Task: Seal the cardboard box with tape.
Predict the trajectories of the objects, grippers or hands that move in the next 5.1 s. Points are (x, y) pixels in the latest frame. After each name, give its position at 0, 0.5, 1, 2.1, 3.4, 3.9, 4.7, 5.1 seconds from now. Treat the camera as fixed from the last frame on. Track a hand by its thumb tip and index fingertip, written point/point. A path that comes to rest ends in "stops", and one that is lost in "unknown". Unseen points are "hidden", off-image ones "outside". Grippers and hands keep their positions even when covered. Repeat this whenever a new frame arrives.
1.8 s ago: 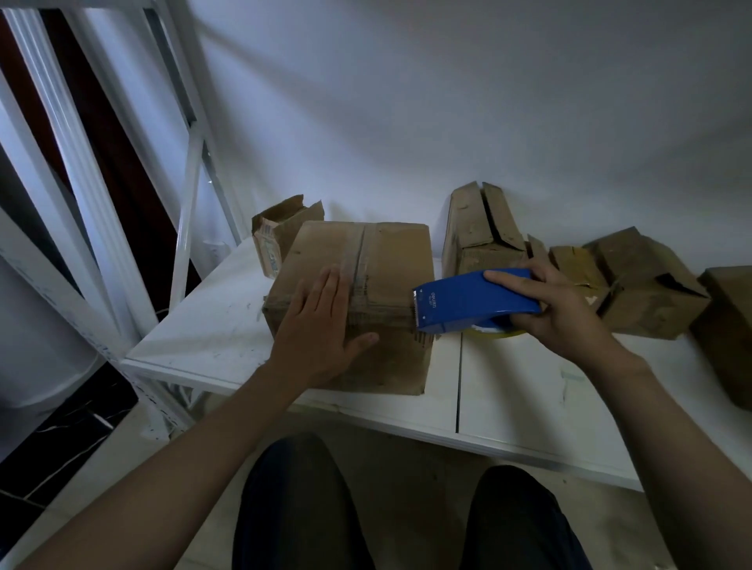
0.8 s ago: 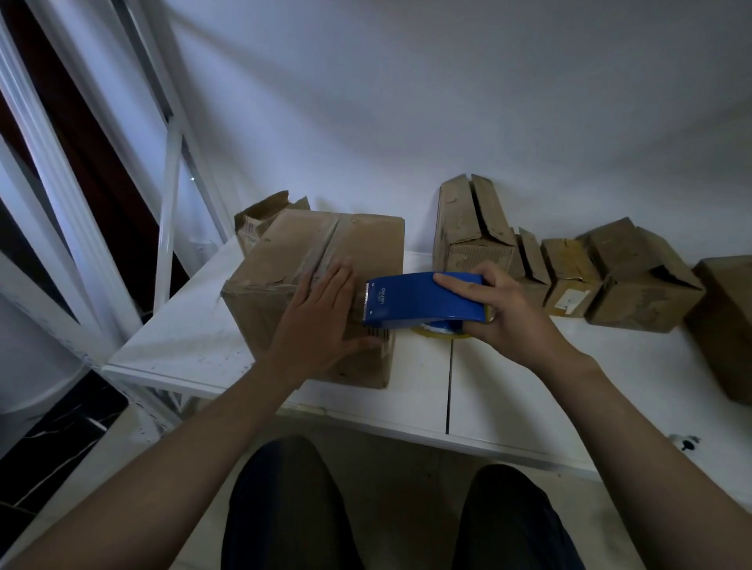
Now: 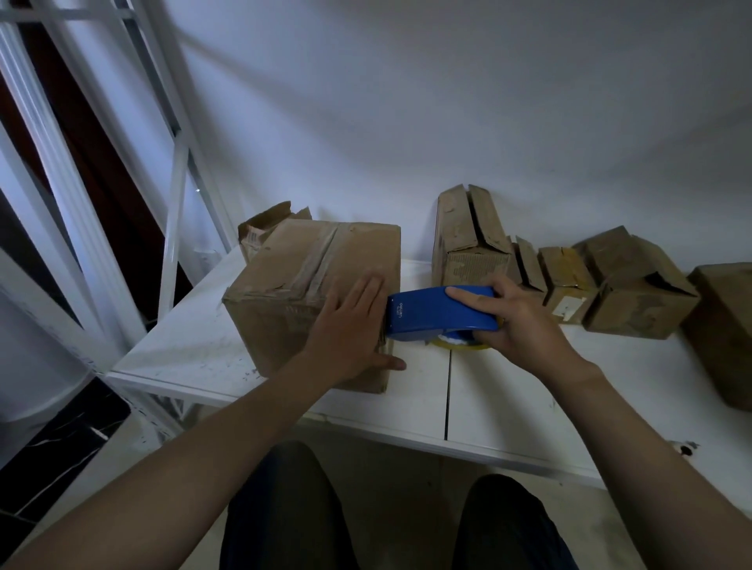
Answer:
large cardboard box: (320, 301) (323, 301) (322, 302) (322, 301) (332, 312) stops
blue tape dispenser with tape roll: (444, 314) (483, 312) (465, 327) (490, 383) (466, 394) stops
left hand: (407, 349)/(377, 292) (380, 356)/(374, 285) (370, 362)/(376, 287) (372, 355)/(379, 282) (289, 298)/(267, 281) (330, 287)/(323, 265) (259, 286)/(267, 267) (337, 284)/(341, 271)
right hand: (468, 332)/(452, 283) (505, 326)/(495, 280) (475, 321)/(457, 283) (509, 386)/(516, 366) (385, 290)/(393, 295) (338, 285)/(347, 269) (419, 292)/(424, 273) (359, 276)/(356, 261)

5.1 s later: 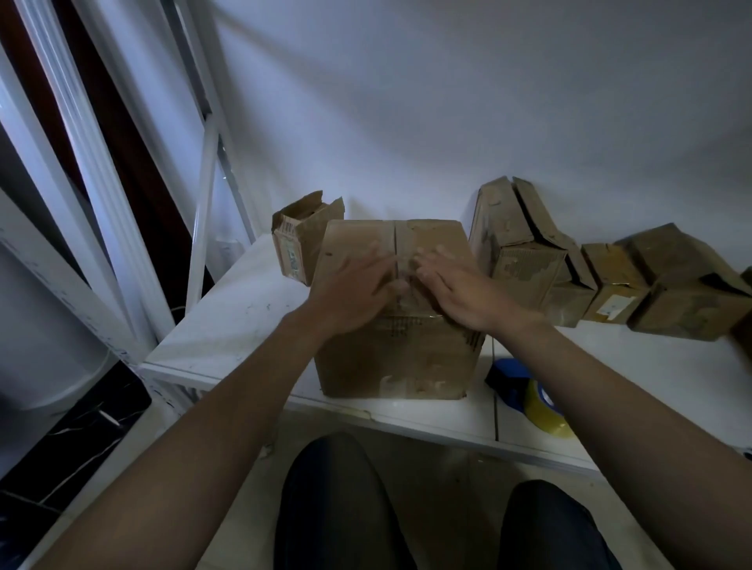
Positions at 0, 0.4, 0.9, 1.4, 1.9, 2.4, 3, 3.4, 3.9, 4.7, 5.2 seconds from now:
large cardboard box: (395, 308) (394, 308) (392, 305) (390, 299) (371, 299) (356, 313) (320, 330) (329, 347) (390, 340) (417, 306) (421, 309)
blue tape dispenser with tape roll: (529, 394) (529, 394) (529, 394) (529, 394) (529, 394) (529, 394) (529, 394) (529, 394) (529, 394) (541, 391) (569, 383)
left hand: (399, 278)/(398, 265) (418, 329)/(407, 265) (361, 318)/(346, 264) (343, 286)/(330, 270) (429, 285)/(401, 255) (389, 333)/(381, 277) (414, 337)/(377, 292) (329, 389)/(353, 323) (374, 358)/(379, 311) (430, 330)/(443, 284) (433, 329)/(451, 284)
right hand: (422, 270)/(413, 255) (404, 314)/(409, 267) (442, 325)/(442, 281) (440, 299)/(464, 255) (468, 319)/(451, 296) (458, 275)/(454, 249) (407, 281)/(409, 291) (390, 311)/(381, 284) (440, 369)/(447, 316) (561, 385)/(557, 352) (598, 390)/(603, 369)

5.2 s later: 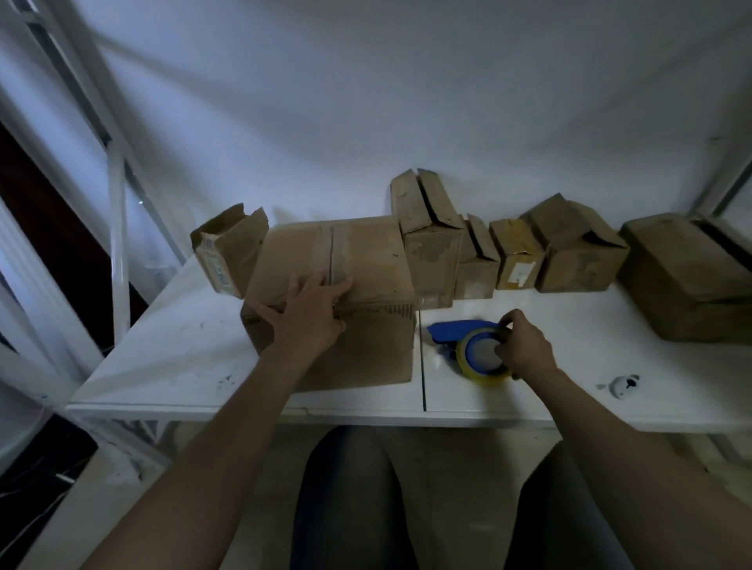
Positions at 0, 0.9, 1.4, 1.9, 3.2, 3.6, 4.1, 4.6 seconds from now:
blue tape dispenser with tape roll: (472, 347) (405, 205) (374, 226) (372, 247) (360, 288) (351, 290) (343, 293) (343, 290)
left hand: (341, 318)/(352, 274) (327, 208)/(360, 249) (296, 233)/(332, 277) (302, 266)/(308, 280) (208, 306)/(212, 321) (215, 306)/(222, 321) (235, 303)/(245, 303) (252, 275)/(257, 261)
right hand: (500, 349)/(503, 329) (449, 210)/(431, 147) (419, 232)/(395, 171) (418, 247)/(388, 189) (401, 298)/(364, 258) (389, 303)/(353, 264) (375, 305)/(350, 270) (378, 301)/(347, 263)

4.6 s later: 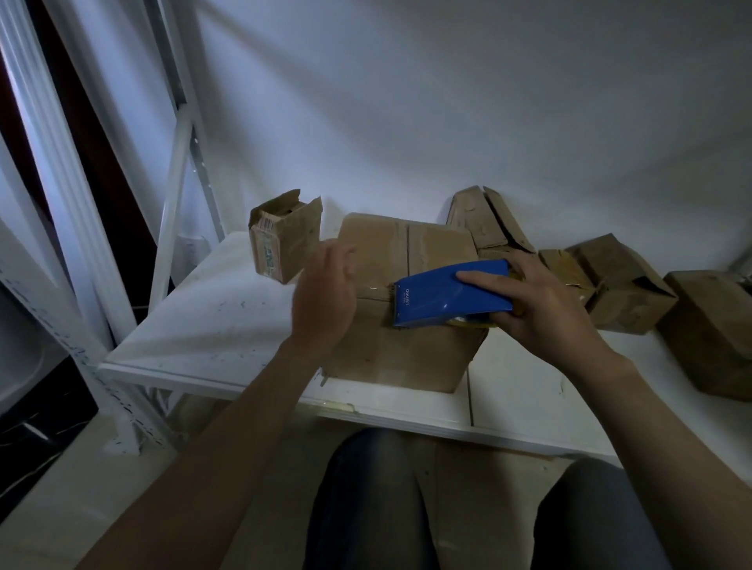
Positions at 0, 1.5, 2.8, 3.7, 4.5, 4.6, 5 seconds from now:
large cardboard box: (402, 303) (410, 293) (403, 291) (387, 287) stops
blue tape dispenser with tape roll: (455, 295) (531, 297) (559, 301) (505, 326) (520, 332) (517, 329) (529, 360)
left hand: (345, 264)/(349, 250) (406, 260)/(391, 242) (440, 262)/(428, 250) (452, 278)/(446, 264) (472, 288)/(455, 274) (476, 291)/(456, 273) (474, 301)/(460, 273)
right hand: (481, 311)/(461, 268) (555, 317)/(548, 275) (584, 321)/(584, 277) (526, 348)/(521, 307) (537, 359)/(526, 311) (528, 350)/(518, 304) (564, 362)/(549, 329)

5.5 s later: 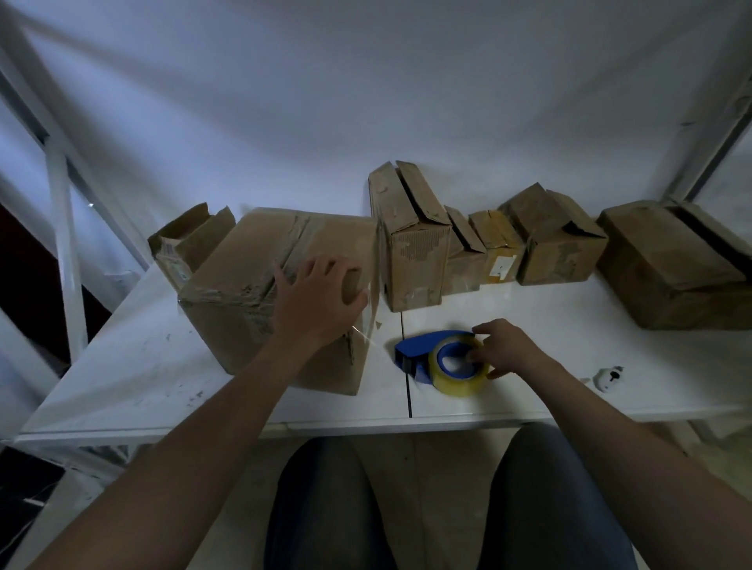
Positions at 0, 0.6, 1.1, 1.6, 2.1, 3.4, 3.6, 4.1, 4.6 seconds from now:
blue tape dispenser with tape roll: (444, 360) (426, 362) stops
left hand: (366, 287)/(356, 267) (319, 263)/(327, 245) (262, 286)/(256, 281) (267, 286)/(263, 272) (230, 285)/(240, 263) (288, 319)/(275, 260) (261, 319)/(257, 272) (237, 292)/(196, 268) (223, 298)/(202, 289)
right hand: (470, 359)/(475, 330) (388, 284)/(377, 270) (276, 286)/(290, 292) (307, 277)/(308, 250) (366, 257)/(368, 239) (325, 316)/(319, 273) (332, 317)/(327, 276) (328, 311)/(356, 247) (337, 290)/(362, 251)

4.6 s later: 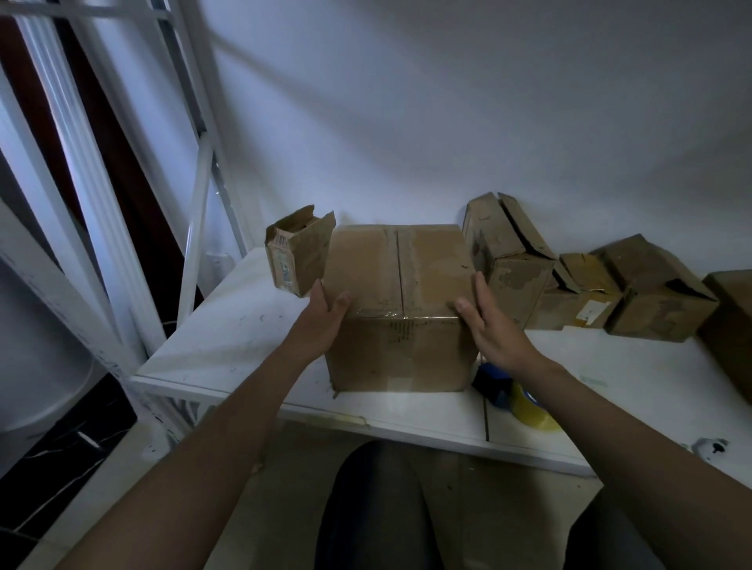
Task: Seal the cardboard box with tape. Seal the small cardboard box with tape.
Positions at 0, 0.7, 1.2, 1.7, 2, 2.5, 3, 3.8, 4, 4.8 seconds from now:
large cardboard box: (401, 308) (401, 309) (373, 312) (348, 311) (399, 291) (409, 260) (408, 250) stops
small open cardboard box: (298, 251) (298, 251) (298, 251) (298, 251) (298, 251) (298, 251) (298, 251) (305, 277) (303, 296) (445, 362)
left hand: (348, 288)/(323, 278) (407, 304)/(408, 279) (345, 280)/(316, 268) (336, 297)/(299, 274) (374, 289)/(353, 249) (388, 263)/(372, 231) (377, 252)/(369, 219) (285, 243)/(286, 247) (293, 248)/(296, 251) (395, 336)/(406, 341)
right hand: (457, 299)/(476, 268) (456, 308)/(462, 282) (419, 300)/(432, 274) (381, 315)/(399, 277) (433, 290)/(451, 256) (452, 262)/(443, 242) (422, 248)/(411, 229) (427, 251)/(413, 227) (422, 264)/(419, 237) (498, 328)/(491, 310)

